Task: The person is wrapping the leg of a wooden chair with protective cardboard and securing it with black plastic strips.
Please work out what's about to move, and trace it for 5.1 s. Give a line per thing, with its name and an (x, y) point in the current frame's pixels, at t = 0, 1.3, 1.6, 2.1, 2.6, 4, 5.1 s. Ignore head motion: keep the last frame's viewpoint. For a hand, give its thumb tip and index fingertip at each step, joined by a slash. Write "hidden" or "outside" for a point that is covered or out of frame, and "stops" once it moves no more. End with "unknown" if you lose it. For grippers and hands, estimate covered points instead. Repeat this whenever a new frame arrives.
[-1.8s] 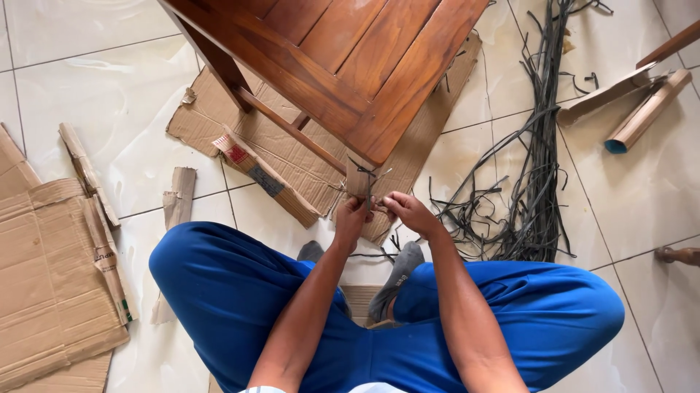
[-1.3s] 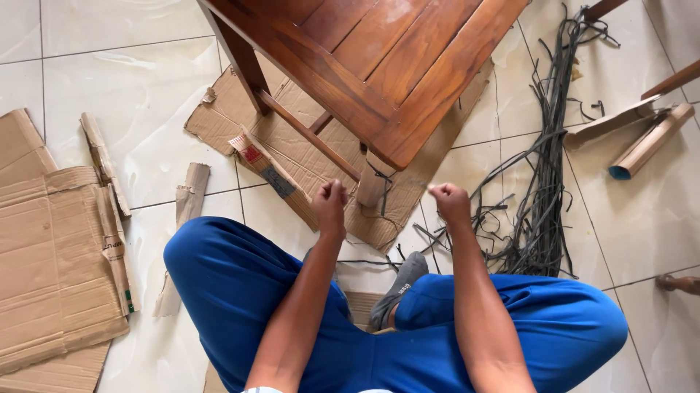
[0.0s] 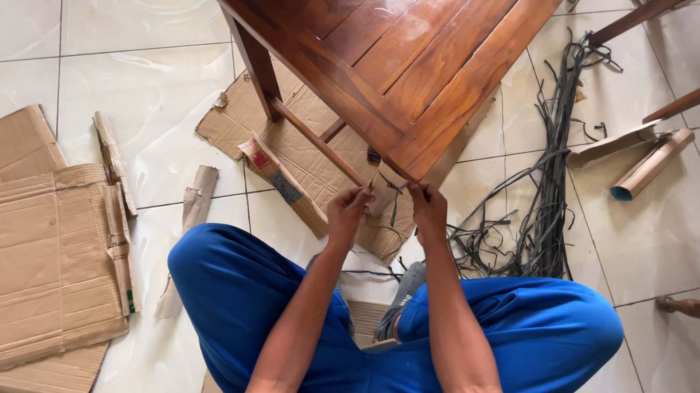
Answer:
black plastic strip: (385, 181) (381, 207) (383, 209) (377, 205) (381, 204) (392, 204) (393, 202)
left hand: (366, 190)/(368, 189) (376, 216)/(376, 217) (382, 222)/(380, 224) (374, 219)/(374, 215) (374, 207)/(375, 206) (385, 202)/(383, 199) (386, 215)/(385, 206)
right hand: (412, 184)/(409, 189) (386, 206)/(386, 210) (382, 205)/(383, 209) (378, 206)/(382, 210) (380, 205)/(384, 206) (397, 208)/(391, 204) (393, 209)/(390, 204)

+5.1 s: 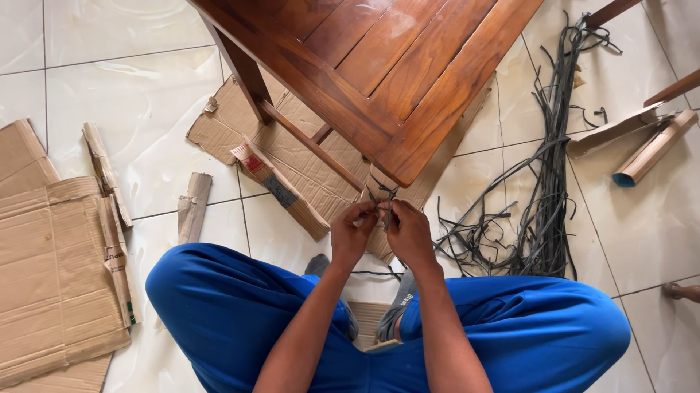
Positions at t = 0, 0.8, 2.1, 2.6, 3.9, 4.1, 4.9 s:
left hand: (378, 216)/(376, 206) (370, 208)/(370, 207) (365, 205)/(376, 201) (359, 208)/(367, 205) (373, 204)/(374, 202) (374, 205)/(375, 202) (369, 202)/(373, 203)
right hand: (385, 210)/(381, 205) (401, 203)/(399, 200) (400, 203)/(396, 202) (393, 211)/(390, 209) (381, 208)/(376, 203) stops

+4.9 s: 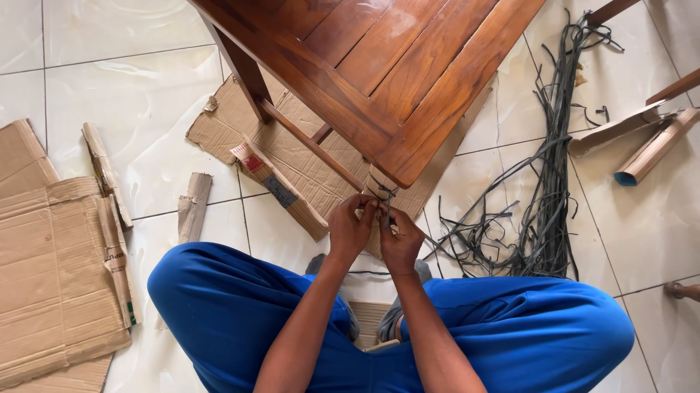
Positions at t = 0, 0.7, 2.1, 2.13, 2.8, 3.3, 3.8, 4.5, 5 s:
left hand: (373, 203)/(376, 204) (374, 204)/(377, 204) (374, 208)/(378, 201) (374, 209)/(378, 200) (381, 201)/(381, 206) (374, 194)/(373, 198) (383, 205)/(379, 206) (387, 204)/(383, 209) (383, 227)/(377, 227)
right hand: (382, 211)/(380, 204) (384, 206)/(387, 205) (386, 209)/(378, 207) (386, 209)/(378, 207) (385, 211)/(380, 207) (390, 213)/(390, 211) (389, 218)/(388, 217) (385, 223)/(381, 227) (385, 231)/(383, 231)

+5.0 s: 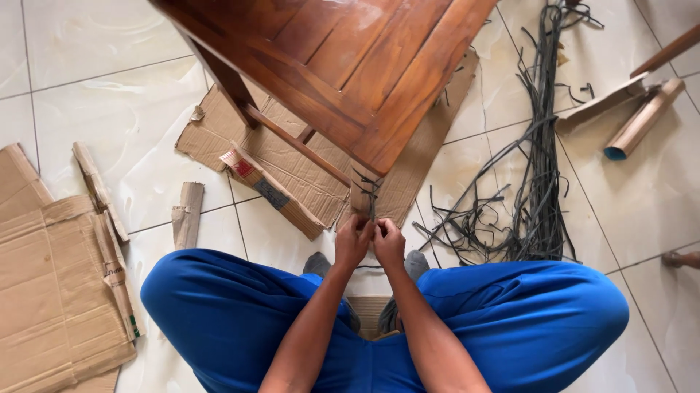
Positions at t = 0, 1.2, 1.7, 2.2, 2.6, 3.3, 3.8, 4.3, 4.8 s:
black plastic strip: hidden hidden hidden (445, 215) (440, 207) (365, 239) (351, 214) (357, 201) (364, 161)
left hand: (373, 223)/(368, 223) (372, 245)/(369, 245) (371, 242)/(368, 241) (367, 247)/(364, 246) (370, 241)/(367, 241) (354, 215)/(358, 218) (357, 215)/(356, 216) (315, 202)/(316, 202) (346, 170)/(353, 142)
right hand: (376, 227)/(375, 226) (440, 202)/(435, 194) (447, 225)/(452, 228) (446, 216)/(446, 205) (437, 208)/(435, 202) (377, 256)/(374, 253) (356, 230)/(353, 223) (405, 191)/(400, 195) (385, 172)/(385, 164)

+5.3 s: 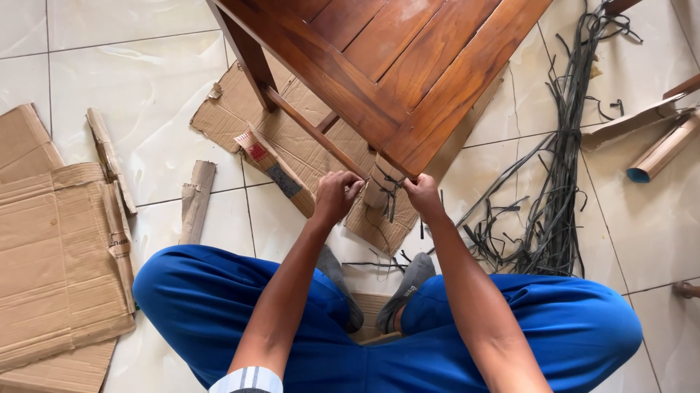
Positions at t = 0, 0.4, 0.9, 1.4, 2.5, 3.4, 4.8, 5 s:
black plastic strip: (383, 178) (379, 192) (374, 209) (378, 216) (371, 208) stops
left hand: (365, 184)/(363, 185) (359, 201)/(361, 198) (372, 205)/(370, 205) (379, 216)/(376, 216) (367, 213)/(368, 214) (365, 201)/(367, 210) (376, 215)/(369, 215) (374, 215)/(364, 223)
right hand: (401, 178)/(401, 185) (402, 188)/(399, 188) (397, 198)/(394, 199) (378, 208)/(380, 209) (374, 209)/(378, 213) (378, 212)/(377, 208) stops

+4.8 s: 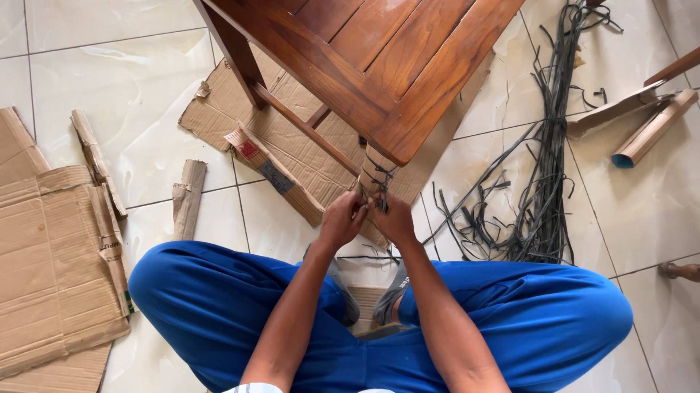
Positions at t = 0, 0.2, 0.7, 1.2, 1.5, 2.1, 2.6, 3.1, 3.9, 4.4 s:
left hand: (368, 207)/(361, 207) (366, 207)/(357, 215) (360, 198)/(351, 209) (354, 189)/(345, 201) (352, 188)/(343, 198) (359, 198)/(357, 183) (364, 195)/(365, 191) (362, 195)/(368, 190) (373, 201)/(373, 199) (375, 208)/(375, 202)
right hand: (370, 203)/(373, 201) (373, 203)/(373, 201) (374, 205)/(376, 196) (382, 199)/(382, 195) (381, 200)/(380, 197) (379, 203)/(379, 197) (380, 201)/(376, 198) (387, 196)/(386, 194) (382, 203)/(378, 208) (383, 205)/(381, 204)

